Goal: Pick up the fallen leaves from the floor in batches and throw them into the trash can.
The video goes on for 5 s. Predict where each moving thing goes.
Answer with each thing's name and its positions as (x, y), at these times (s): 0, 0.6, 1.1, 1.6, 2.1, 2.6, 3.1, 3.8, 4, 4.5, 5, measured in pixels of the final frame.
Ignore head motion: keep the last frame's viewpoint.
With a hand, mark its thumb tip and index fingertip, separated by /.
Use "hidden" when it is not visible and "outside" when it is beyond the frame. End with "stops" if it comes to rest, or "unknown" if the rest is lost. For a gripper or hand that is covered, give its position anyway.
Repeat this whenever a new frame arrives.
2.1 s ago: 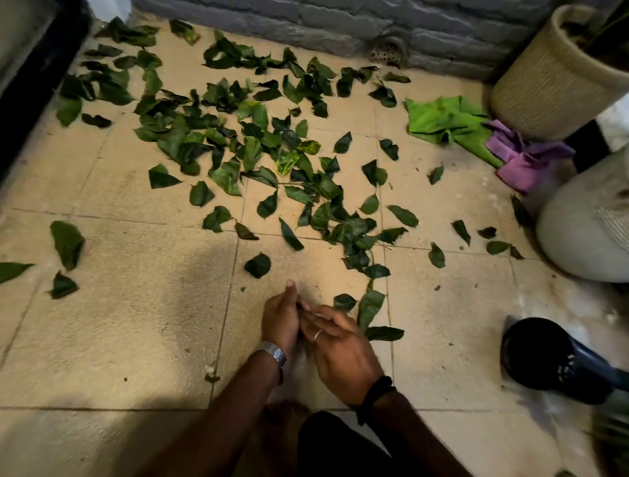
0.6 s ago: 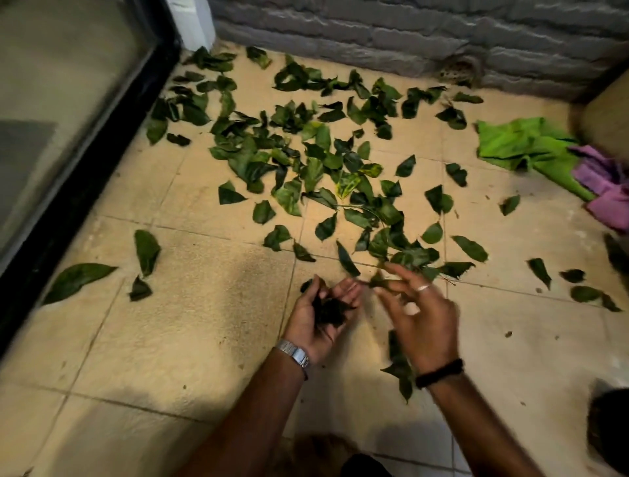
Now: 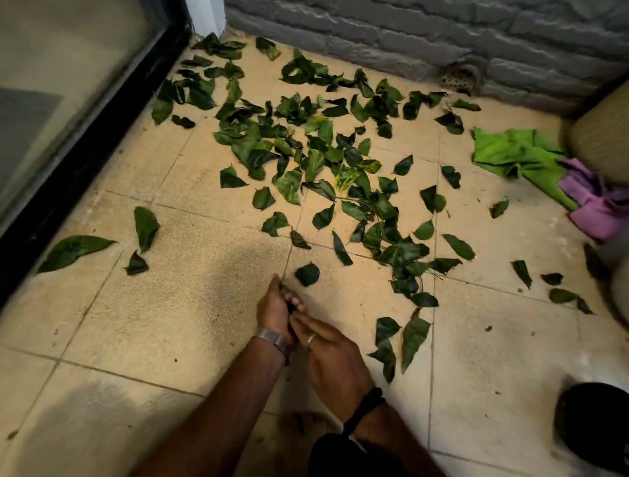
bunch of dark green leaves: (291, 309) (262, 302) (234, 303) (167, 309) (99, 347) (53, 376) (44, 383) (76, 363) (93, 352) (66, 345) (79, 350)
long pointed green leaf: (74, 251) (74, 251) (74, 251) (74, 251) (74, 251) (74, 251) (64, 257) (114, 285) (124, 283) (124, 283) (129, 267)
small curled dark leaf: (136, 264) (136, 264) (136, 264) (136, 264) (136, 264) (136, 264) (126, 277) (110, 298) (113, 310) (113, 310) (136, 303)
wide dark green leaf: (386, 329) (370, 338) (358, 347) hidden hidden hidden hidden hidden hidden hidden hidden
left hand: (282, 274)/(286, 293) (252, 268)/(253, 287) (219, 265)/(222, 293) (170, 287)/(186, 294) (78, 328)/(83, 342) (31, 347)/(37, 363) (21, 352)/(33, 361) (57, 331)/(71, 337) (75, 320)/(97, 325) (48, 330)/(68, 343) (57, 321)/(70, 331)
right hand: (307, 345)/(291, 322) (389, 356)/(384, 342) (362, 354)/(350, 347) (174, 319)/(175, 312) (179, 338)/(152, 337) (143, 272)/(127, 263) (81, 266)/(76, 267) (136, 293)/(129, 281) (112, 337)/(101, 330) (118, 325)/(97, 315) (147, 291)/(142, 289)

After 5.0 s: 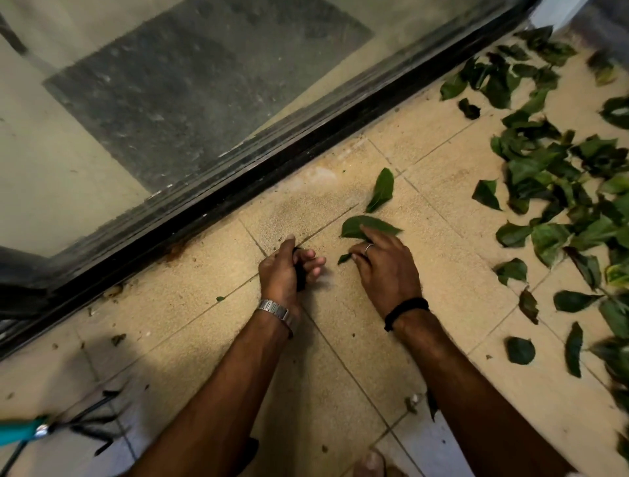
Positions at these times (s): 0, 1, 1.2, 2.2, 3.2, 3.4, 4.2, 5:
bunch of dark green leaves: (300, 272) (398, 307) (455, 355) outside (474, 396) (451, 391) (326, 331) (342, 319)
long pointed green leaf: (368, 227) (456, 398) (521, 455) hidden hidden hidden hidden hidden
broad oblong green leaf: (381, 189) (381, 189) (381, 189) (381, 189) (381, 189) (381, 189) (381, 189) (373, 233)
left hand: (297, 237)/(305, 253) (398, 274)/(405, 294) (468, 321)/(474, 336) (556, 440)/(572, 476) (472, 347)/(481, 379) (454, 342)/(462, 373) (312, 289)/(328, 311) (343, 277)/(354, 295)
right hand: (360, 254)/(355, 248) (437, 410)/(440, 387) (503, 432)/(498, 417) outside (535, 398)/(520, 368) (505, 374)/(507, 342) (362, 326)/(357, 286) (375, 249)/(367, 242)

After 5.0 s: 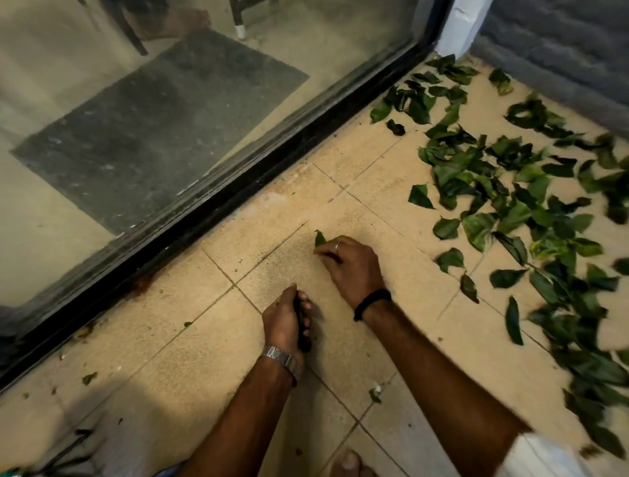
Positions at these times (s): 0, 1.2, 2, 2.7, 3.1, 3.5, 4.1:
bunch of dark green leaves: (302, 323) (439, 322) (404, 278) (407, 285) (433, 317) (468, 350) outside
small brownish green leaf: (469, 288) (445, 307) hidden hidden hidden hidden hidden
crumpled green leaf: (449, 260) (449, 260) (428, 286) hidden hidden hidden hidden
narrow dark green leaf: (513, 321) (513, 321) (513, 321) (513, 321) (497, 323) (499, 329) hidden
left hand: (299, 285)/(309, 299) (434, 277)/(455, 295) (393, 246)/(398, 260) (402, 248)/(405, 265) (437, 282)/(436, 300) (477, 313)/(474, 333) outside
right hand: (325, 256)/(317, 251) (452, 310)/(449, 298) (441, 287)/(432, 273) (498, 323)/(494, 305) (516, 350)/(510, 333) (499, 351)/(516, 334) outside

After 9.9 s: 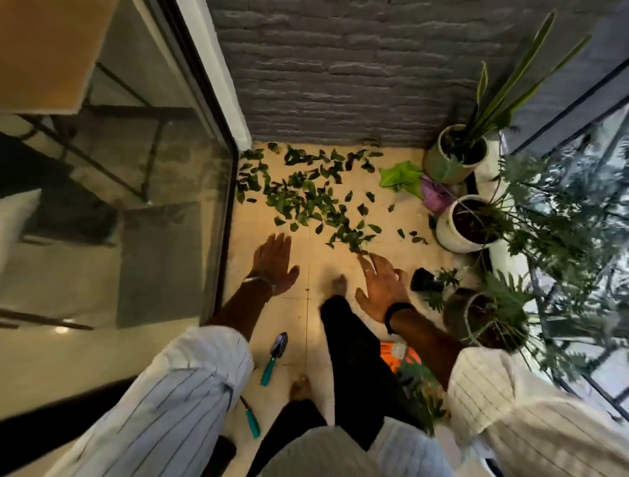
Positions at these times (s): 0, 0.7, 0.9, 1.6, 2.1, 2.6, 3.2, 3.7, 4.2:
left hand: (299, 261)/(286, 231) (322, 246)/(319, 229) (325, 249)/(322, 238) (330, 241)/(329, 239) (330, 249)/(336, 251) (323, 244)/(326, 248) (337, 244)/(343, 245) (328, 248)/(331, 252) (327, 248)/(331, 252)
right hand: (357, 284)/(361, 253) (349, 251)/(348, 235) (342, 249)/(339, 236) (339, 244)/(337, 237) (337, 255)/(335, 250) (358, 254)/(358, 253) stops

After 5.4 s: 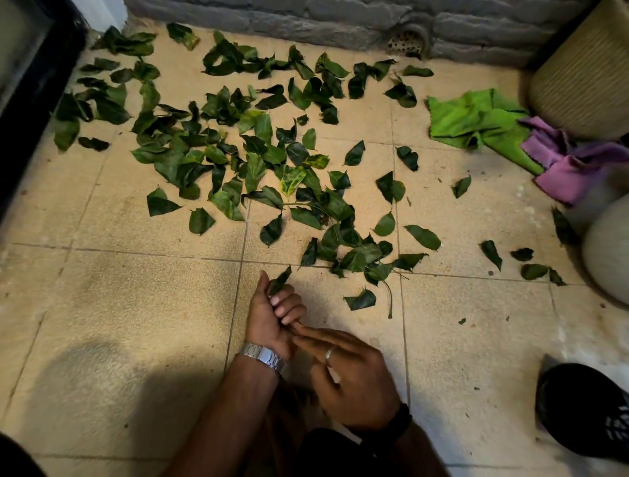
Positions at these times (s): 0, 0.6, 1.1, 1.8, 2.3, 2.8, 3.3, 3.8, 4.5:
small bunch of dark leaves: (279, 298) (297, 290) (257, 316) (255, 305) (245, 316) (241, 317) (249, 323) (279, 312) (223, 297)
angular dark green leaf: (361, 300) (361, 300) (361, 300) (335, 297) hidden hidden hidden hidden hidden
left hand: (267, 271)/(277, 299) (287, 261)/(291, 292) (244, 283)/(252, 301) (251, 273)/(254, 294) (241, 281)/(242, 302) (239, 282)/(239, 304) (246, 285)/(246, 306) (272, 284)/(290, 306) (216, 277)/(226, 297)
right hand: (322, 352)/(303, 330) (293, 308)/(284, 296) (351, 327)/(334, 309) (338, 295)/(337, 277) (352, 296)/(332, 282) (331, 283)/(311, 273) (324, 296)/(305, 282) (284, 331)/(269, 312) (320, 280)/(316, 260)

